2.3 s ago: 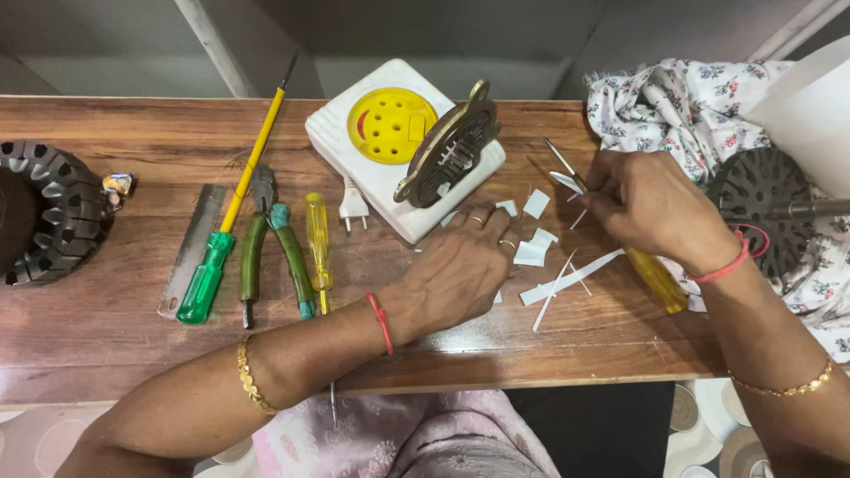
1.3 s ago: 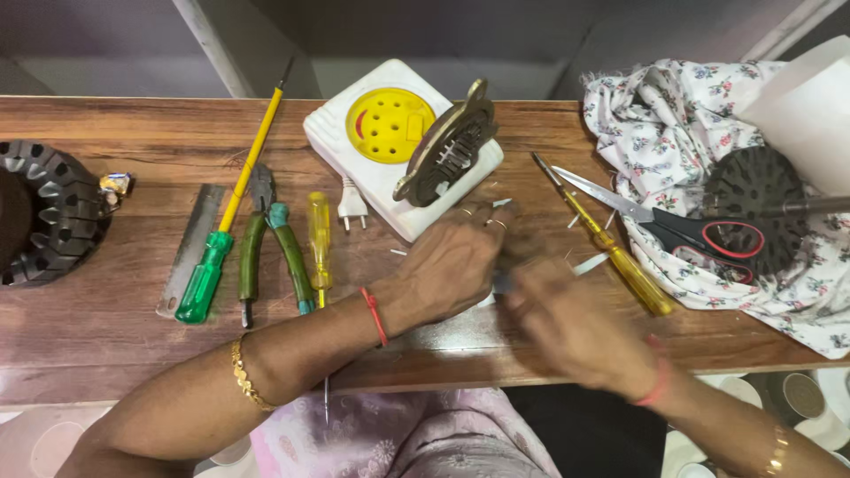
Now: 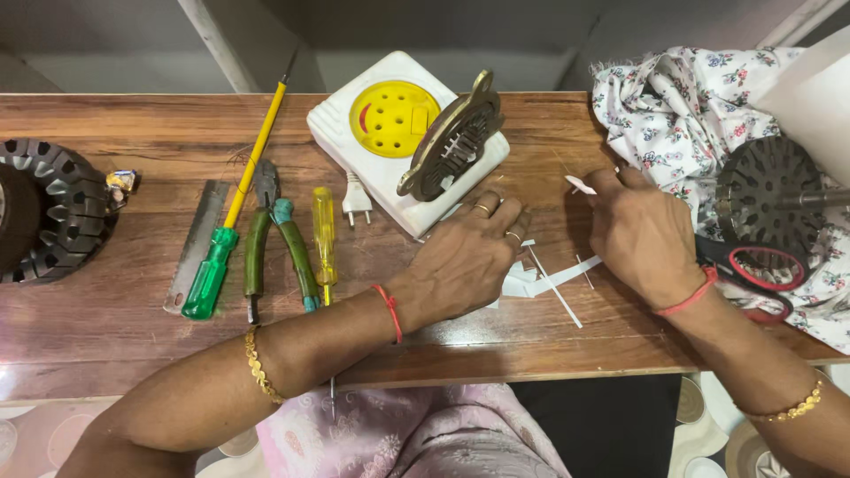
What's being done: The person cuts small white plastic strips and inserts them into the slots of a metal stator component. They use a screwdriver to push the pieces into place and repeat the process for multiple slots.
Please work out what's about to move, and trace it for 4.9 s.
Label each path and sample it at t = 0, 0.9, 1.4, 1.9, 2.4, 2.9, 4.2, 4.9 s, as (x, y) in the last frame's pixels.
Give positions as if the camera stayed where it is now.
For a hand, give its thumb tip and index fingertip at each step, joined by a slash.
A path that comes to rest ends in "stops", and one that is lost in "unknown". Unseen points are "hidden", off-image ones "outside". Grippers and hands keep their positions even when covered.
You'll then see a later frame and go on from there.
scissors with red and black handles: (697, 250) (663, 225) (659, 227) (649, 227) (656, 224) (656, 226) (653, 232) (656, 236)
small white plastic piece: hidden (504, 205) (507, 204) (508, 201) (523, 207) (520, 208) hidden hidden
left hand: (505, 253)/(521, 215) (490, 271)/(487, 264) (498, 268)/(489, 262) (505, 269)/(513, 244) (521, 276)/(520, 232) (522, 277)/(520, 224) (534, 286)/(527, 233) (519, 253)/(512, 216)
right hand: (602, 204)/(589, 185) (563, 217)/(552, 207) (567, 223)/(547, 210) (558, 211)/(542, 199) (559, 213)/(552, 203) (558, 216)/(554, 205) (565, 209)/(555, 200) (555, 222)/(546, 212)

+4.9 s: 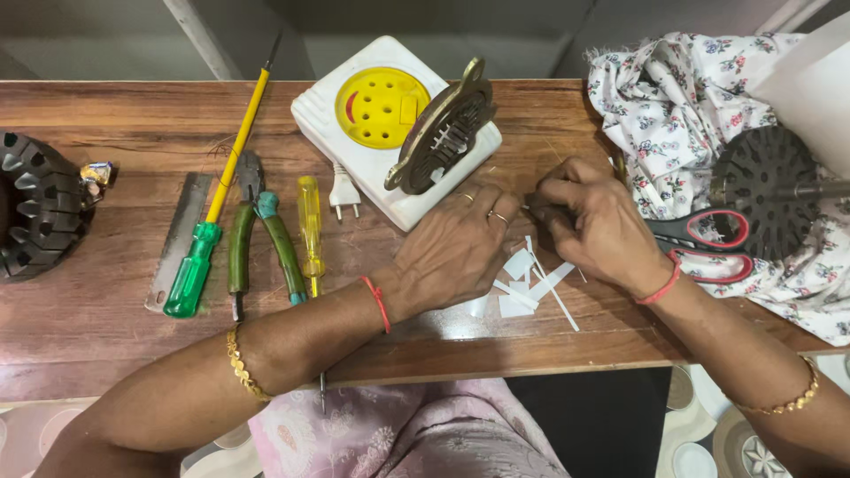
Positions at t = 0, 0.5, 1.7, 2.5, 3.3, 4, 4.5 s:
scissors with red and black handles: (651, 231) (648, 235) (657, 248) (654, 221) stops
left hand: (512, 247)/(505, 210) (502, 239)/(498, 139) (488, 237)/(512, 147) (484, 225)/(508, 132) (482, 220)/(508, 146) (490, 216)/(505, 142) (489, 202)/(507, 178)
right hand: (548, 215)/(540, 206) (553, 223)/(537, 212) (563, 211)/(551, 198) (518, 211)/(525, 191) (511, 193)/(507, 165) (520, 187)/(516, 167) (524, 204)/(518, 179)

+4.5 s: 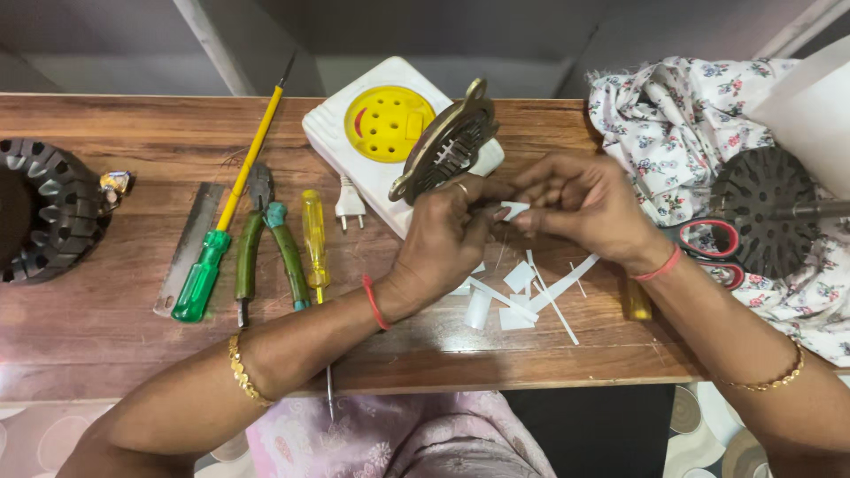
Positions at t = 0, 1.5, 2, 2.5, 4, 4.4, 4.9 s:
small white plastic piece: (514, 210) (522, 214) (521, 223) (521, 227) (522, 229) (513, 233) (526, 247)
left hand: (490, 214)/(508, 191) (513, 218)/(523, 221) (516, 230)/(516, 236) (517, 231)/(517, 234) (519, 237)/(514, 240) (515, 239)/(511, 240) (504, 247)/(495, 239)
right hand: (525, 216)/(519, 192) (532, 217)/(532, 212) (530, 227)/(530, 223) (532, 228)/(529, 224) (530, 231)/(531, 229) (526, 238)/(527, 234) (542, 256)/(531, 242)

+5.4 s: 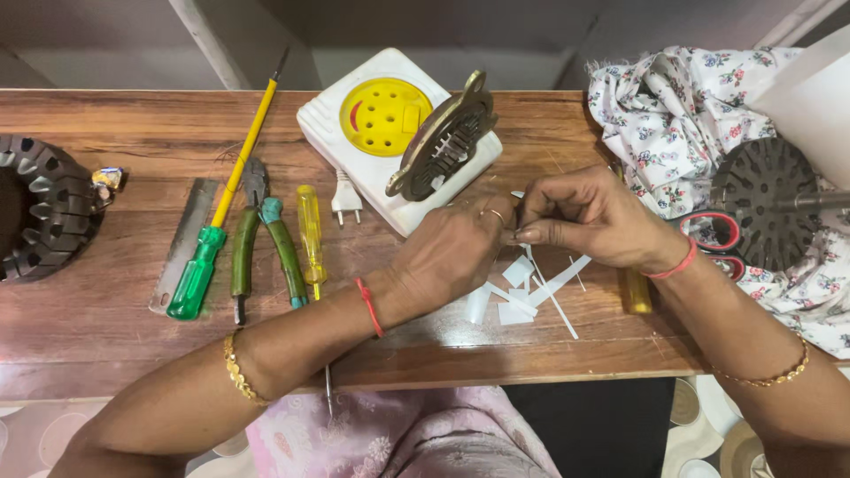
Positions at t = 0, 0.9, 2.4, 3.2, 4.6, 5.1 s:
scissors with red and black handles: (664, 227) (664, 227) (664, 227) (664, 227) (707, 193) (693, 218)
small white plastic piece: (519, 239) (515, 224) (504, 239) (506, 246) (517, 222) (520, 220)
left hand: (505, 255)/(496, 223) (506, 219)/(508, 216) (500, 223)/(501, 223) (514, 221)/(506, 224) (496, 298)/(489, 294) (513, 289)/(511, 261)
right hand: (530, 238)/(530, 237) (543, 230)/(534, 226) (519, 239)/(532, 241) (520, 245)/(528, 245) (601, 213)/(583, 197) (575, 229)/(556, 211)

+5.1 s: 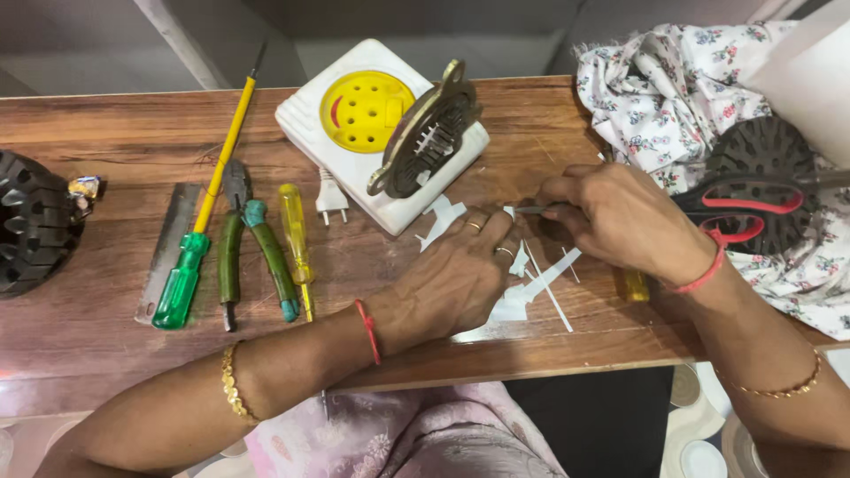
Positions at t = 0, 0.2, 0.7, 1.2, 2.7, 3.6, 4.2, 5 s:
scissors with red and black handles: (681, 204) (676, 207) (675, 210) (666, 214) (658, 218) (652, 219) (653, 222) (654, 231)
left hand: (503, 283)/(500, 253) (513, 287)/(490, 266) (510, 279)/(514, 225) (503, 282)/(485, 266) (515, 285)/(508, 232) (519, 295)/(494, 256) (528, 299)/(485, 258) (521, 305)/(483, 259)
right hand: (565, 218)/(545, 201) (565, 216)/(545, 200) (564, 219)/(546, 203) (559, 220)/(539, 208) (549, 212)/(544, 205) (548, 218)/(543, 211) (551, 211)/(545, 209) (545, 207)/(546, 202)

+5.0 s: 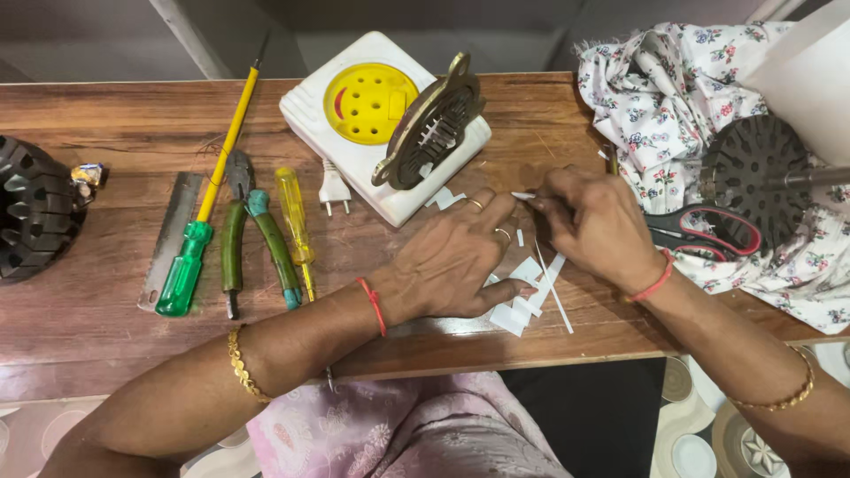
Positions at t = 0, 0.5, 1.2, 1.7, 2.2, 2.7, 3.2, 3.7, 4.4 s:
left hand: (522, 296)/(484, 251) (516, 283)/(510, 225) (523, 275)/(518, 213) (512, 267)/(518, 153) (518, 268)/(520, 152) (513, 269)/(527, 154) (517, 270)/(515, 150) (518, 269)/(521, 148) (518, 264)/(510, 148)
right hand: (547, 200)/(547, 195) (548, 207)/(541, 201) (550, 201)/(551, 198) (551, 210)/(550, 201) (542, 213)/(550, 205) (543, 212)/(540, 200) (540, 220)/(538, 215) (546, 214)/(546, 209) (548, 221)/(548, 210)

